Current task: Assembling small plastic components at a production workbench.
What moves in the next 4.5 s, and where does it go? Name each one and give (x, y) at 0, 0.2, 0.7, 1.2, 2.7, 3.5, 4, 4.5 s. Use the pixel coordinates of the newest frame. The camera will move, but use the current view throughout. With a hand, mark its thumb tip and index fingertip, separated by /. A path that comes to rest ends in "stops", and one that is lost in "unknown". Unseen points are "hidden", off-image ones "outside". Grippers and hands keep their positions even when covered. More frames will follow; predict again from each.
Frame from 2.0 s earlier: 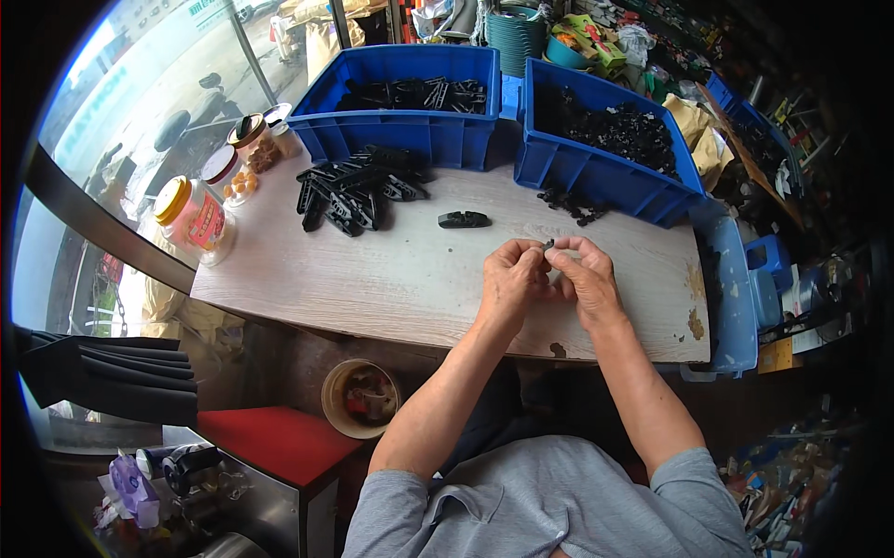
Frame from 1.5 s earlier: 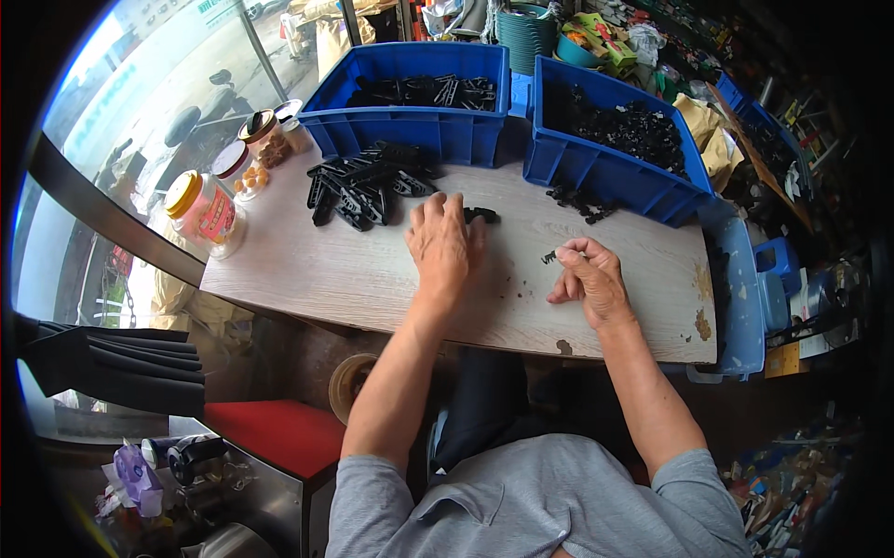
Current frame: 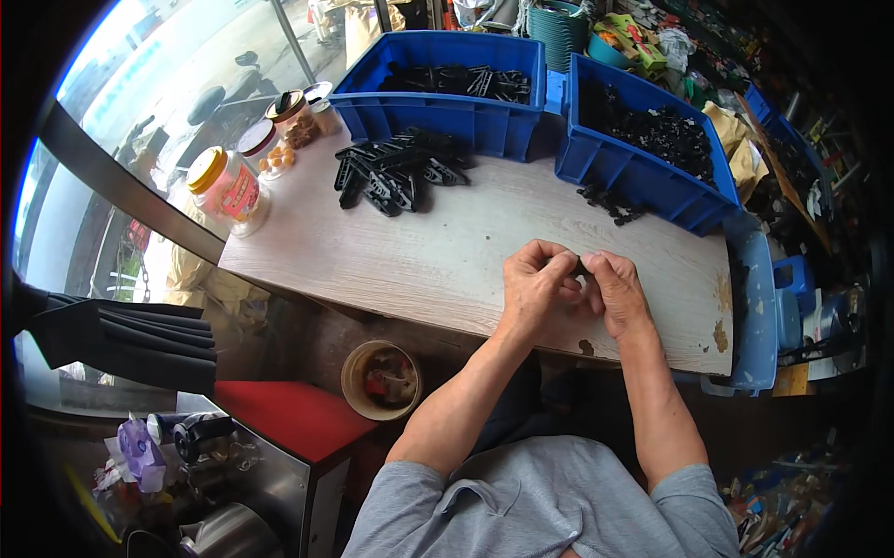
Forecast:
black oblong plastic housing: (577, 266) (580, 272) (583, 266) (693, 249) hidden hidden hidden hidden
black oblong plastic housing: hidden hidden hidden (466, 230) (523, 237) (523, 237) (571, 270) (572, 271)
small black clip with spring: hidden hidden hidden hidden (605, 250) (587, 274) hidden hidden
left hand: (569, 253)/(568, 258) (573, 257)/(573, 261) (372, 213)/(374, 189) (457, 241)/(457, 225) (579, 263)/(576, 252) (539, 247)/(525, 224) (572, 278)/(567, 265) (588, 277)/(583, 269)
right hand: (587, 254)/(591, 273) (588, 258)/(594, 282) (601, 254)/(602, 276) (708, 251)/(692, 265) (611, 253)/(610, 256) (599, 269)/(595, 270) (602, 259)/(600, 257) (593, 265)/(592, 263)

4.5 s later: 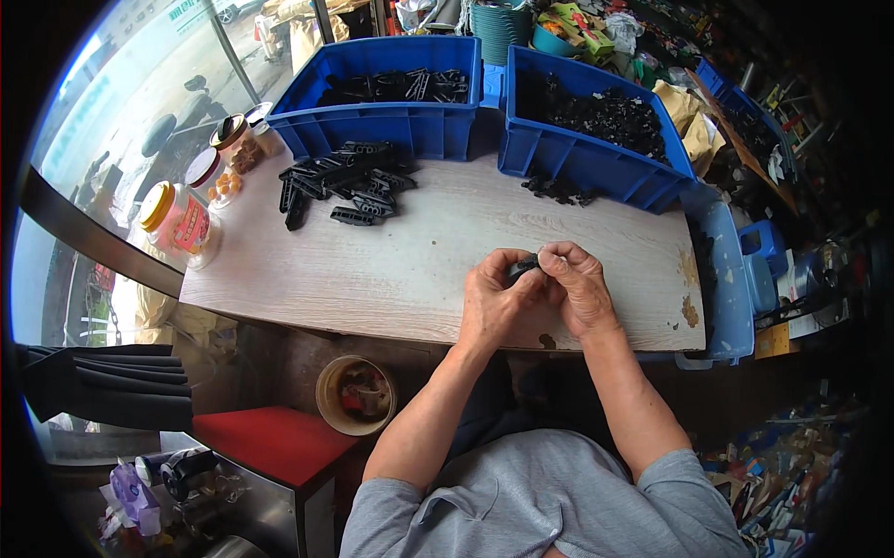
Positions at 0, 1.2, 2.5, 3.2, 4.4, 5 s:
black oblong plastic housing: (522, 266) (628, 237) hidden hidden hidden hidden
black oblong plastic housing: (355, 216) hidden (462, 225) (459, 226) (506, 250) (523, 262)
small black clip with spring: hidden hidden (572, 202) hidden (542, 248) hidden
left hand: (540, 270)/(535, 262) (365, 234)/(364, 207) (454, 216)/(445, 204) (550, 255)/(548, 245) (509, 254)/(503, 242) (540, 263)/(537, 259)
right hand: (545, 257)/(543, 256) (644, 233)/(632, 252) (574, 206)/(576, 206) (561, 245)/(559, 259) (554, 247)/(553, 246) (549, 256)/(546, 252)

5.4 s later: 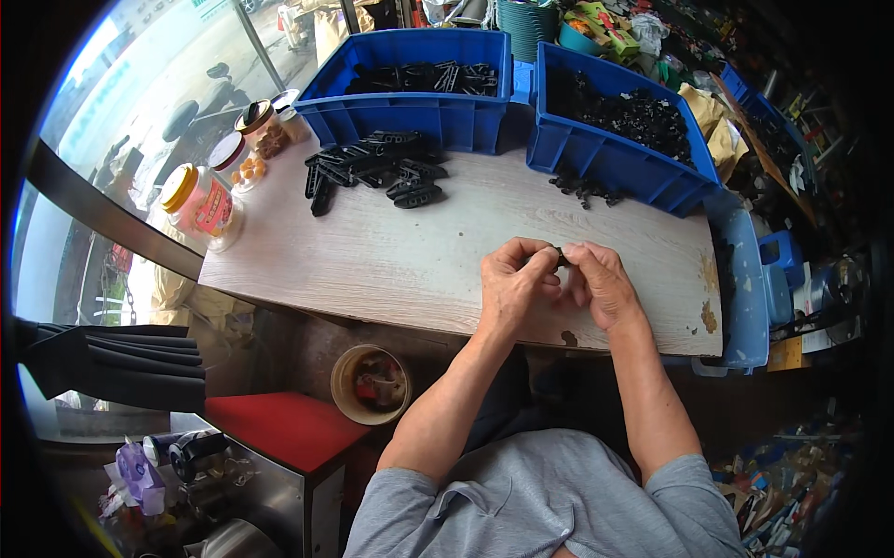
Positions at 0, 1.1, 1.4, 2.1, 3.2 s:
small black clip with spring: hidden hidden (587, 204) (573, 232) (553, 253)
left hand: (550, 249)/(552, 254) (475, 232)/(486, 202) (471, 264)/(459, 240) (553, 228)/(543, 225) (510, 240)/(495, 219)
right hand: (568, 249)/(575, 271) (643, 220)/(641, 228) (596, 206)/(601, 210) (578, 238)/(582, 238) (565, 257)/(567, 254)

